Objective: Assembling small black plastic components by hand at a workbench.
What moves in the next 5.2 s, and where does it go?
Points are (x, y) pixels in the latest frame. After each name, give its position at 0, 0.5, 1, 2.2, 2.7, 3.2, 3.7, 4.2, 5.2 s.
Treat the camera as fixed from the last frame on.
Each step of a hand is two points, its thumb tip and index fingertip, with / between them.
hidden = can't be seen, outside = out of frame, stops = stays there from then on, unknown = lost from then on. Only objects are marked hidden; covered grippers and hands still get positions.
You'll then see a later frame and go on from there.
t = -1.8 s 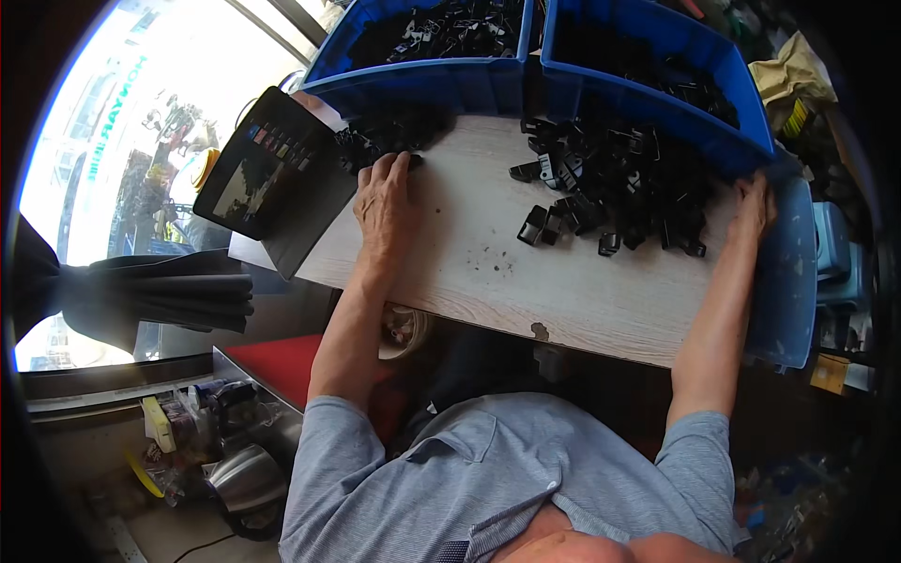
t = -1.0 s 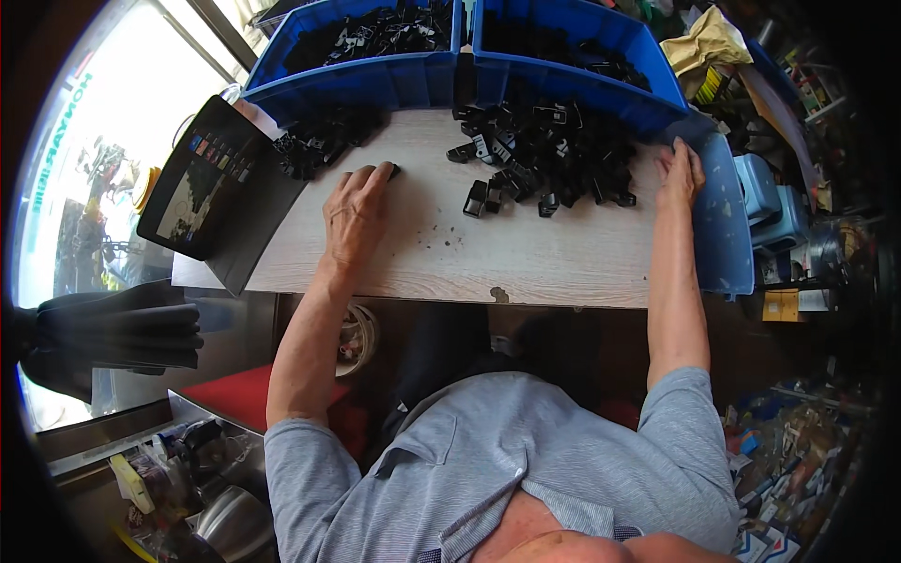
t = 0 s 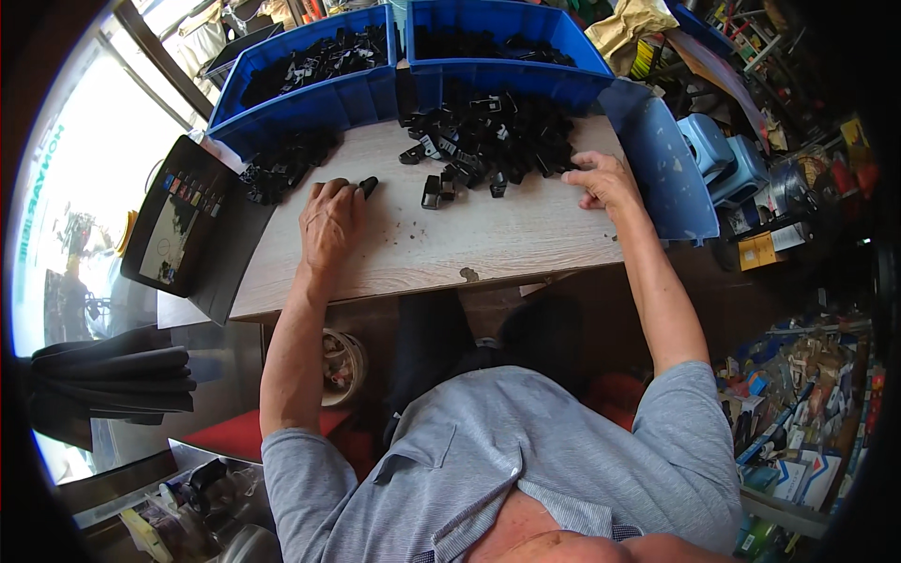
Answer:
small black plastic insert: (367, 186) (358, 179) (362, 184) (511, 224) (510, 224) (510, 227) hidden hidden hidden
black plastic buckle frame: (567, 166) (563, 169) (560, 193) (521, 223) (517, 224) (518, 227) (510, 227) (519, 201) hidden
left hand: (357, 193)/(356, 189) (350, 188)/(347, 175) (357, 196)/(357, 178) (493, 236)/(510, 217) (486, 235)/(509, 217) (489, 237)/(511, 222) (479, 235)/(491, 212) (324, 162)/(324, 146) (343, 188)/(349, 171)
right hand: (564, 176)/(573, 161) (569, 174)/(574, 174) (564, 202)/(570, 196) (516, 236)/(513, 221) (516, 239)/(511, 222) (514, 241)/(509, 226) (510, 237)/(512, 226) (522, 211)/(529, 205) (498, 171)/(504, 178)

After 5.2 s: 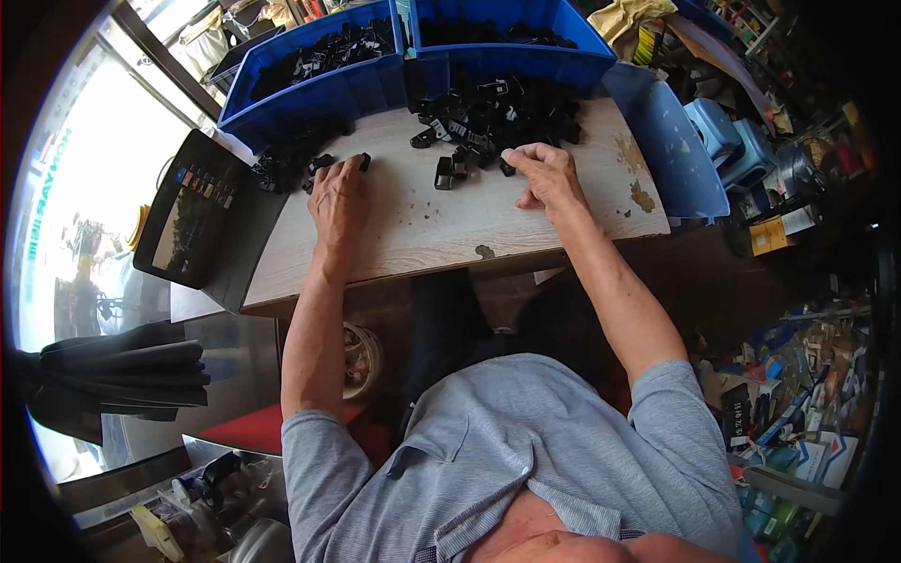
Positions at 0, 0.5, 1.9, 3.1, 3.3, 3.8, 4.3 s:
small black plastic insert: (363, 162) (357, 163) (411, 183) (506, 199) (510, 197) hidden hidden
black plastic buckle frame: (508, 165) (517, 183) (503, 175) (517, 198) stops
left hand: (354, 176)/(359, 159) (353, 173)/(352, 158) (406, 195)/(403, 179) (487, 212)/(506, 192) (487, 211)/(508, 189) (481, 224)/(507, 194) (486, 239)/(505, 190)
right hand: (506, 152)/(513, 159) (517, 198)/(521, 190) (506, 172)/(513, 176) (512, 213)/(507, 197) stops

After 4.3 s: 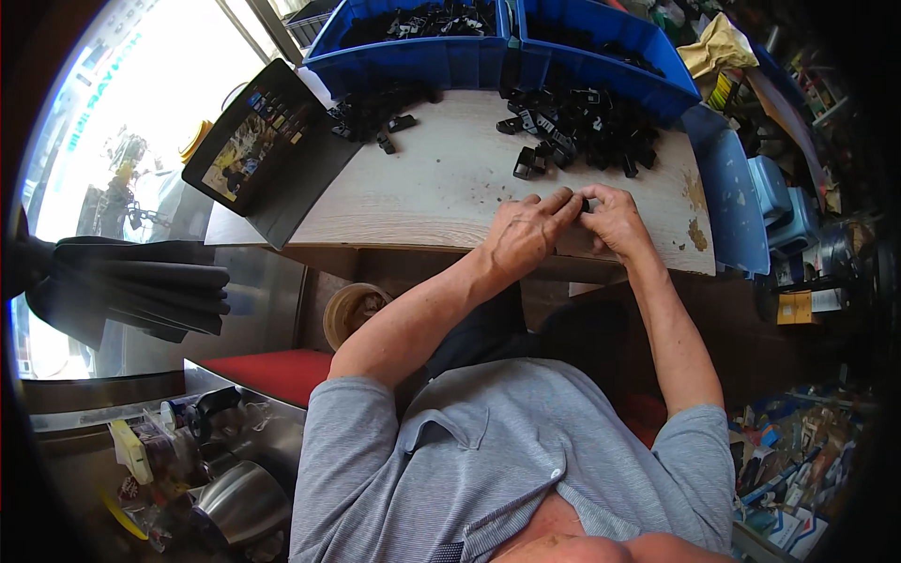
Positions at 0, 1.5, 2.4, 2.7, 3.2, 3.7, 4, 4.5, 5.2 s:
black plastic buckle frame: (586, 205) (605, 195) hidden hidden hidden hidden hidden hidden hidden
small black plastic insert: (386, 144) (387, 144) (419, 144) (441, 157) (560, 179) (554, 203) hidden hidden hidden
black plastic buckle frame: hidden (629, 168) (628, 171) (639, 181) (569, 188) (560, 202) (561, 201) (565, 200) hidden
small black plastic insert: (401, 122) (401, 122) (401, 122) (401, 122) (401, 122) (401, 122) (401, 122) (401, 122) (428, 141)
left hand: (549, 237)/(580, 194) (394, 140)/(382, 128) (412, 155)/(411, 139) (437, 167)/(433, 153) (554, 189)/(555, 174) (539, 211)/(553, 192) (532, 224)/(554, 197) (468, 149)/(478, 123) (427, 139)/(433, 127)
right hand: (579, 217)/(574, 200) (609, 203)/(614, 197) (625, 164)/(629, 169) (639, 181)/(640, 186) (568, 200)/(570, 202) (555, 214)/(552, 199) (553, 213)/(551, 200) (565, 210)/(570, 201) (655, 179)/(663, 167)

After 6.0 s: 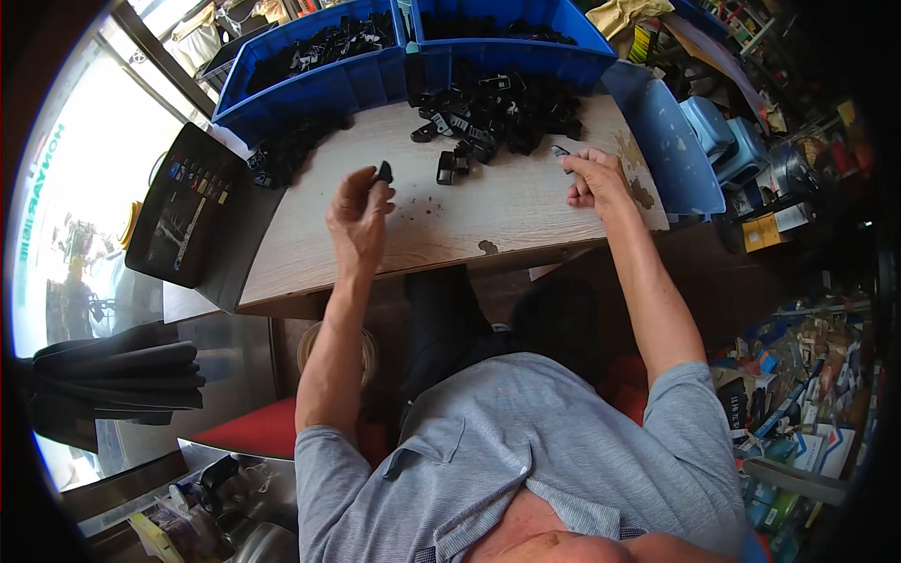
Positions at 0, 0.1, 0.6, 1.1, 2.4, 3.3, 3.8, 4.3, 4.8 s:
small black plastic insert: (383, 173) (426, 181) (477, 187) hidden hidden hidden hidden hidden hidden
black plastic buckle frame: (562, 155) (546, 162) (492, 186) (483, 198) hidden hidden hidden hidden hidden
small black plastic insert: hidden hidden hidden hidden (313, 174) (467, 184) (470, 184) (482, 174) (475, 177)
black plastic buckle frame: hidden hidden hidden hidden hidden (516, 173) (482, 213) stops
black plastic buckle frame: hidden hidden hidden hidden hidden (530, 167) (509, 169) stops
left hand: (382, 185)/(376, 171) (424, 192)/(421, 175) (473, 194)/(477, 179) (458, 221)/(476, 193) (311, 183)/(306, 175) (459, 198)/(456, 185) (466, 197)/(462, 185) (475, 186)/(474, 175) (471, 187)/(466, 176)
right hand: (556, 160)/(566, 163) (545, 167)/(552, 171) (489, 199)/(493, 188) (480, 211)/(478, 195) (522, 151)/(534, 136) (511, 187)/(530, 199) (502, 198)/(512, 204) (487, 208)/(489, 209) (481, 211)/(487, 202)

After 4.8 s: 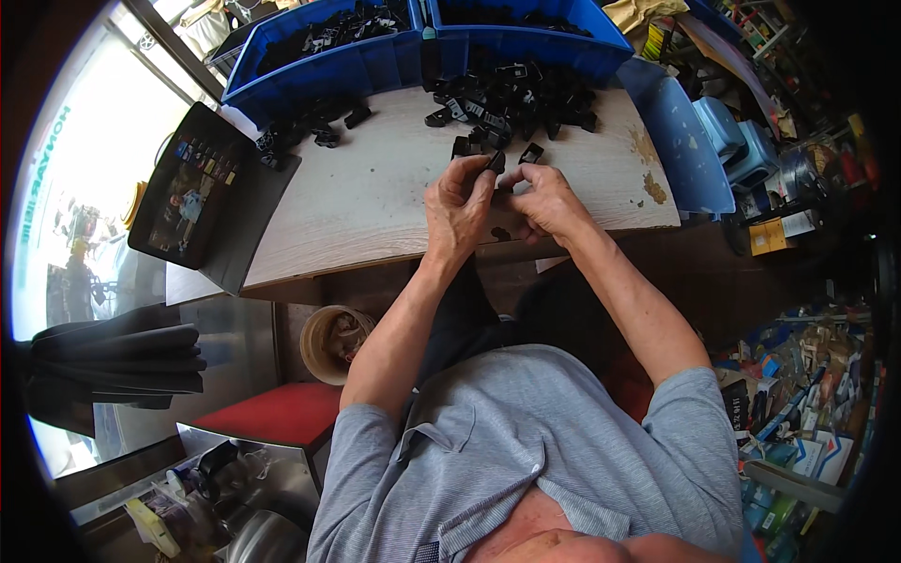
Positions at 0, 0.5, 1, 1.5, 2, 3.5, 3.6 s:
small black plastic insert: (494, 163) (475, 179) (515, 188) hidden hidden hidden hidden
black plastic buckle frame: (503, 193) (503, 194) (523, 189) (522, 193) (509, 193) hidden hidden
left hand: (490, 173)/(486, 162) (468, 191)/(470, 170) (495, 199)/(512, 180) (502, 217)/(517, 188) (473, 197)/(487, 168) (371, 155)/(370, 143) (373, 155)/(372, 142)
right hand: (499, 198)/(505, 189) (507, 202)/(510, 186) (511, 206)/(509, 189) (510, 206)/(509, 189) (509, 205)/(511, 192) (540, 157)/(550, 162) (541, 158)/(550, 162)

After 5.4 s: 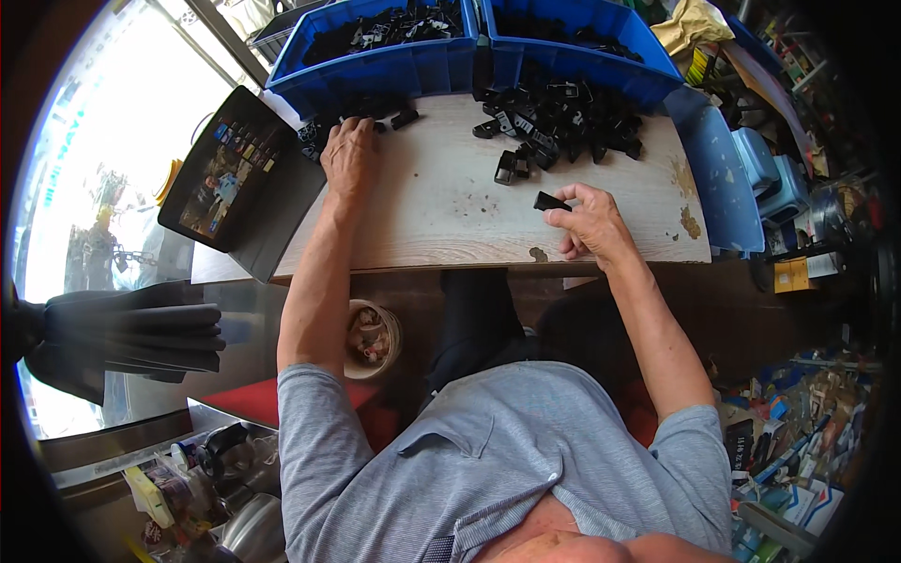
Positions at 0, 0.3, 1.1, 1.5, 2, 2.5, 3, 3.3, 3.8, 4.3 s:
black plastic buckle frame: (550, 203) (589, 189) hidden hidden hidden hidden hidden hidden hidden hidden
small black plastic insert: (379, 127) (379, 127) (379, 127) (392, 134) (408, 143) (507, 179) (531, 189) (527, 187) (522, 185) (538, 189)
black plastic buckle frame: hidden hidden (549, 177) (548, 182) (553, 181) (526, 192) (539, 188) (534, 181) (531, 185) (544, 189)
left hand: (371, 134)/(372, 120) (364, 134)/(358, 136) (529, 182)/(535, 170) (403, 139)/(393, 119) (404, 158)/(403, 136) (510, 189)/(505, 167) (524, 200)/(530, 181) (519, 200)/(524, 180) (513, 194)/(517, 175) (524, 196)/(536, 179)
right hand: (545, 212)/(553, 201) (589, 199)/(594, 193) (587, 181)/(591, 181) (572, 186)/(580, 180) (550, 191)/(564, 187) (537, 206)/(545, 194) (538, 205)/(532, 180) (539, 201)/(538, 172) (536, 202)/(537, 185) (543, 199)/(538, 182)

